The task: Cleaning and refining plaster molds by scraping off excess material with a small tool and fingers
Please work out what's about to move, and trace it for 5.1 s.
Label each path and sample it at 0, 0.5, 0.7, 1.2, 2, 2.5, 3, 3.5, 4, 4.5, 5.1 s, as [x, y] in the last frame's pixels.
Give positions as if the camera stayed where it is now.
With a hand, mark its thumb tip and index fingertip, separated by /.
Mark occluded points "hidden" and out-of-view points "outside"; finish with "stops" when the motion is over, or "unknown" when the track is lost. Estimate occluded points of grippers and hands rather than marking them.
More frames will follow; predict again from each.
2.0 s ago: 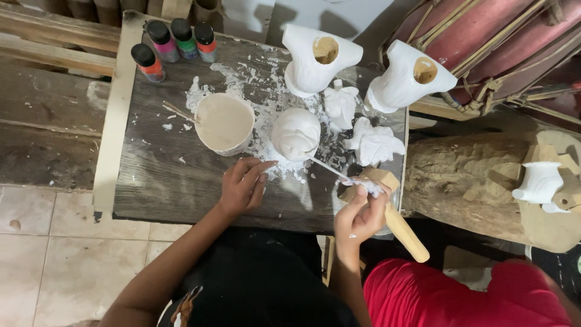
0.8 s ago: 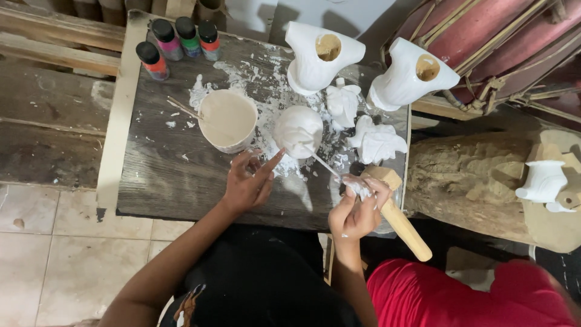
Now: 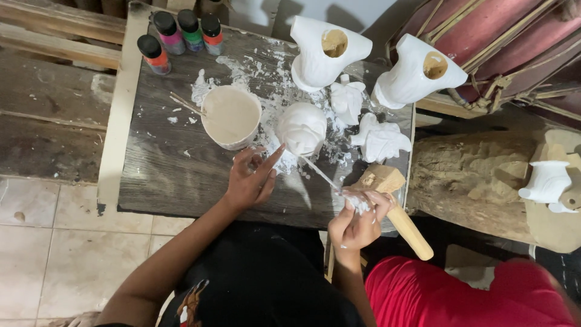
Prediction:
thin white-coated brush: [332, 184] [323, 187] [328, 192] [336, 186] [349, 175] [347, 173] [346, 173] [349, 170] [262, 112] [237, 108] [355, 137]
left hand: [272, 169]/[283, 151] [272, 169]/[282, 151] [271, 169]/[281, 152] [272, 169]/[282, 153] [270, 168]/[282, 152] [270, 169]/[281, 152] [270, 169]/[281, 152] [271, 168]/[280, 153] [273, 171]/[279, 155] [271, 170]/[271, 162] [269, 170]/[280, 153]
right hand: [348, 199]/[345, 197] [334, 203]/[327, 199] [341, 210]/[335, 206] [349, 200]/[345, 197] [364, 189]/[362, 190] [365, 183]/[361, 182] [364, 181]/[360, 181] [368, 183]/[365, 181] [263, 115]/[257, 116] [240, 118]/[239, 115] [396, 140]/[387, 131]

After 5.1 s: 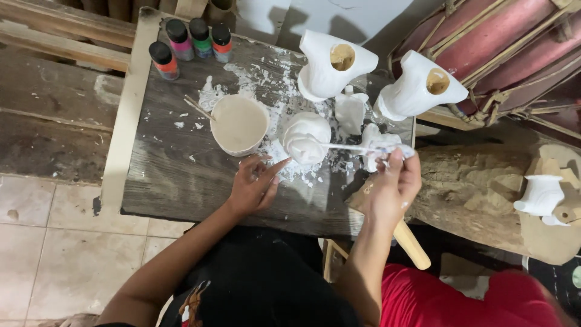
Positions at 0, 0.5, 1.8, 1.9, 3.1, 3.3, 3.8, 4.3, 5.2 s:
thin white-coated brush: [360, 148] [364, 162] [367, 168] [368, 165] [361, 151] [359, 156] [358, 153] [362, 159] [368, 173]
right hand: [400, 153]/[391, 144] [398, 169]/[391, 164] [402, 178]/[397, 173] [400, 175]/[395, 172] [392, 156]/[386, 155] [385, 166]/[378, 167] [383, 157]/[374, 158] [390, 168]/[382, 167] [396, 186]/[387, 187]

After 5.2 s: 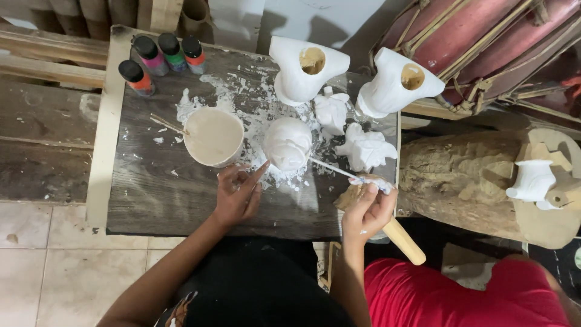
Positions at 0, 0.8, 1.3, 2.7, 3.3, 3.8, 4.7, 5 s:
thin white-coated brush: [349, 175] [343, 182] [355, 159] [348, 152] [343, 147] [224, 120] [334, 130] [353, 151]
left hand: [256, 184]/[266, 168] [257, 183]/[269, 167] [256, 190]/[268, 176] [266, 181]/[280, 168] [258, 177]/[271, 164] stops
right hand: [377, 187]/[369, 188] [364, 195]/[359, 196] [380, 169]/[372, 174] [373, 160]/[367, 166] [365, 149]/[358, 153] [224, 128]/[231, 129] [368, 126]/[361, 123] [387, 155]/[381, 155]

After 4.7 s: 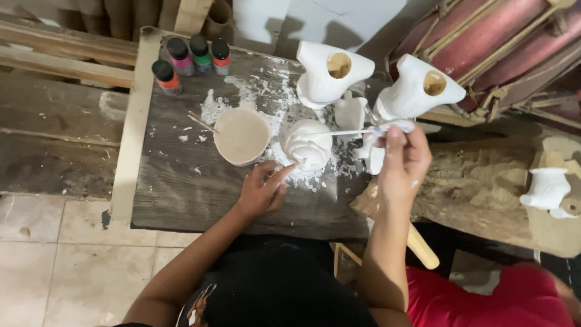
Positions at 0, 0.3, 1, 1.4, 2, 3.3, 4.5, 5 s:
thin white-coated brush: [360, 132] [375, 153] [369, 150] [369, 151] [369, 147] [368, 151] stops
right hand: [394, 129]/[387, 126] [410, 157]/[403, 157] [399, 150]/[389, 152] [400, 152]/[391, 154] [401, 149]/[391, 150] [394, 153]/[386, 155] [406, 154]/[397, 152] [406, 158]/[396, 156]

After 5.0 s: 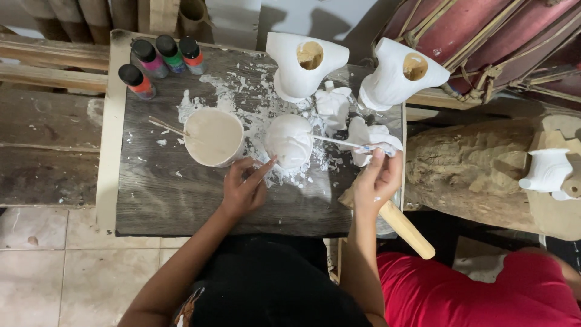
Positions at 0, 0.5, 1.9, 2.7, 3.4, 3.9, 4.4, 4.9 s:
thin white-coated brush: [351, 144] [353, 150] [346, 140] [345, 149] [332, 126] [338, 140] [332, 125] [350, 138]
right hand: [386, 149]/[375, 147] [385, 154]/[377, 153] [378, 142]/[369, 145] [370, 156]/[362, 154] [351, 131]/[349, 140] [363, 143]/[358, 147] [352, 130]/[346, 135] [385, 143]/[374, 141]

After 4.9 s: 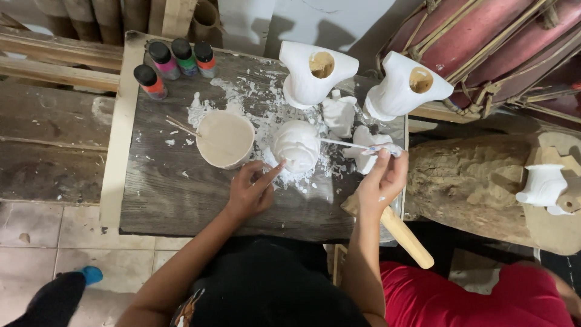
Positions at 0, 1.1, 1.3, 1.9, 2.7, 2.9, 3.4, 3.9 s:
thin white-coated brush: [358, 146] [360, 156] [360, 163] [360, 167] [359, 178] [361, 173] [356, 176] [260, 123]
right hand: [393, 152]/[382, 150] [392, 161]/[383, 161] [388, 167]/[382, 168] [391, 172]/[383, 173] [385, 183]/[377, 184] [387, 181]/[378, 179] [383, 184]/[374, 186] [268, 123]/[260, 120]

